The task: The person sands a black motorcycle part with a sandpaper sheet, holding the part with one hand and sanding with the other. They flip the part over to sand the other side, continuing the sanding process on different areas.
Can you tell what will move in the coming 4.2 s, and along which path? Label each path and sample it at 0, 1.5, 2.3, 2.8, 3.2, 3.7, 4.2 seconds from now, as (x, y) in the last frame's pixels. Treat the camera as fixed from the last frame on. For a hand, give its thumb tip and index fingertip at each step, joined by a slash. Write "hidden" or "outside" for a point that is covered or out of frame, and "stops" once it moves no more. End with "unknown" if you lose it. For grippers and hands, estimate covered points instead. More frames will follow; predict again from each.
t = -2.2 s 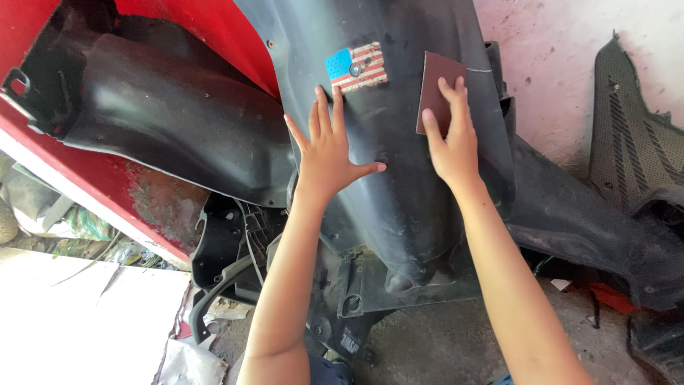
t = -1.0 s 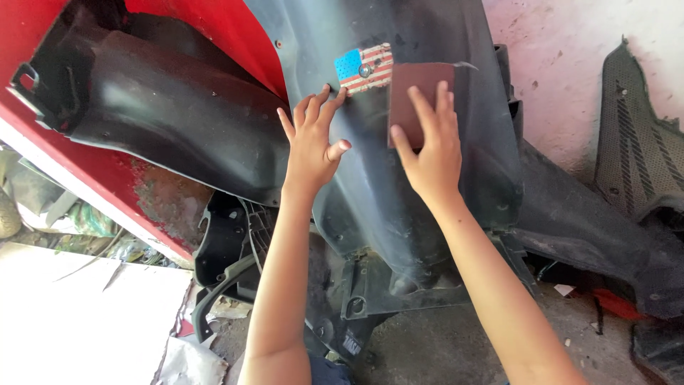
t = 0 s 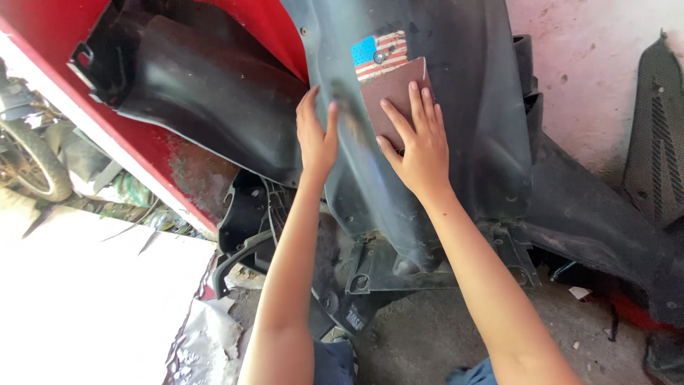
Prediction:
reddish-brown sandpaper sheet: (399, 104) (385, 107) (386, 107) (365, 131) (366, 131) (391, 129) (390, 137)
left hand: (336, 112)/(326, 91) (325, 132)/(325, 134) (328, 134)/(331, 133) (327, 135)/(332, 133) (322, 134)/(326, 133) (318, 137)/(318, 127) (319, 134)/(319, 124)
right hand: (379, 140)/(385, 101) (375, 135)/(378, 97) (377, 133)/(381, 98) (367, 158)/(358, 132) (368, 163)/(357, 140) (387, 164)/(384, 131) (388, 174)/(385, 140)

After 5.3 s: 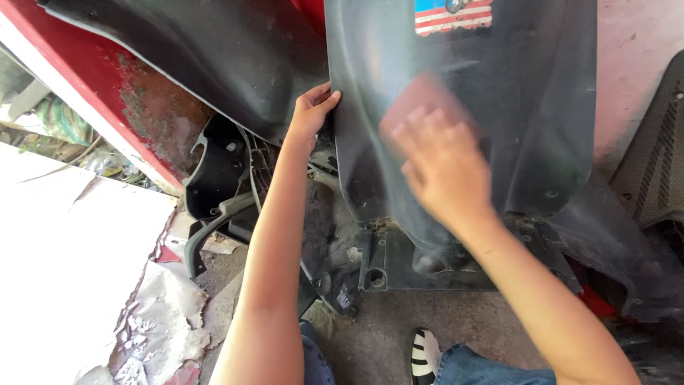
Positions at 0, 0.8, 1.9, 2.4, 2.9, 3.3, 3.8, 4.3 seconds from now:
reddish-brown sandpaper sheet: (427, 122) (425, 147) (383, 87) (386, 64) (371, 106) (372, 102) (388, 81) (372, 128)
black motorcycle panel with flag sticker: (457, 88) (458, 90) (470, 80) (475, 78) (473, 79) stops
right hand: (407, 168)/(401, 130) (417, 176)/(401, 152) (377, 123)/(368, 89) (372, 109)/(365, 76) (362, 141)/(360, 105) (359, 139)/(365, 98) (381, 123)/(379, 81) (359, 165)/(369, 127)

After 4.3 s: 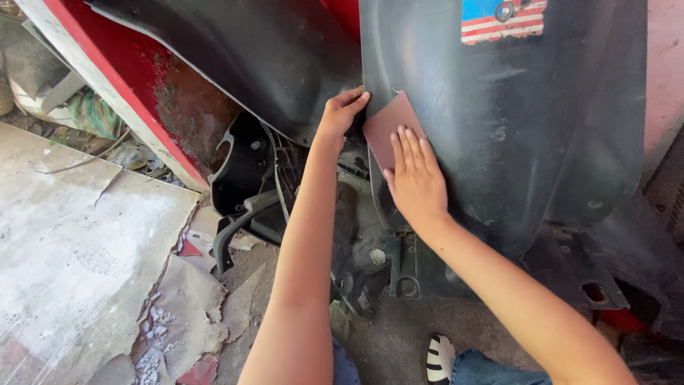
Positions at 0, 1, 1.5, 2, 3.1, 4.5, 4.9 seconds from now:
reddish-brown sandpaper sheet: (398, 135) (418, 123) (396, 143) (399, 136) (386, 160) (383, 174) (383, 174)
black motorcycle panel with flag sticker: (498, 92) (498, 98) (493, 99) (497, 99) (490, 103) (480, 104) (479, 105)
right hand: (383, 171)/(394, 134) (407, 163)/(406, 127) (381, 177)/(387, 143) (385, 174)/(394, 139) (380, 190)/(383, 157) (378, 206)/(384, 171) (398, 208)/(380, 171)

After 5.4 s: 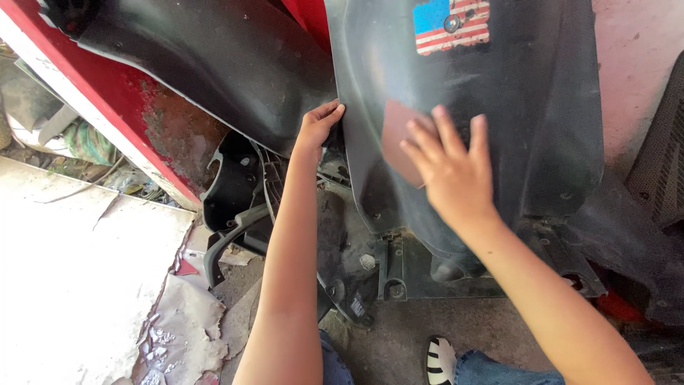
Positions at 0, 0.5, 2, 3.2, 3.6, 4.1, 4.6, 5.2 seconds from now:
reddish-brown sandpaper sheet: (415, 142) (434, 214) (463, 186) (498, 182) (509, 186) (500, 183) (500, 171) (497, 192)
black motorcycle panel with flag sticker: (462, 101) (458, 105) (484, 109) (479, 109) (480, 108) (477, 107) (479, 110) (488, 112)
left hand: (342, 106)/(344, 101) (342, 107)/(343, 102) (456, 88)/(469, 45) (465, 130)/(467, 46) (467, 131)/(468, 48) (465, 131)/(464, 47) (465, 132)/(467, 52) (472, 134)/(475, 53)
right hand: (427, 163)/(407, 141) (450, 249)/(428, 204) (449, 223)/(445, 190) (479, 211)/(494, 186) (500, 201)/(533, 176) (495, 197)/(533, 170) (493, 193)/(531, 164) (492, 213)/(529, 185)

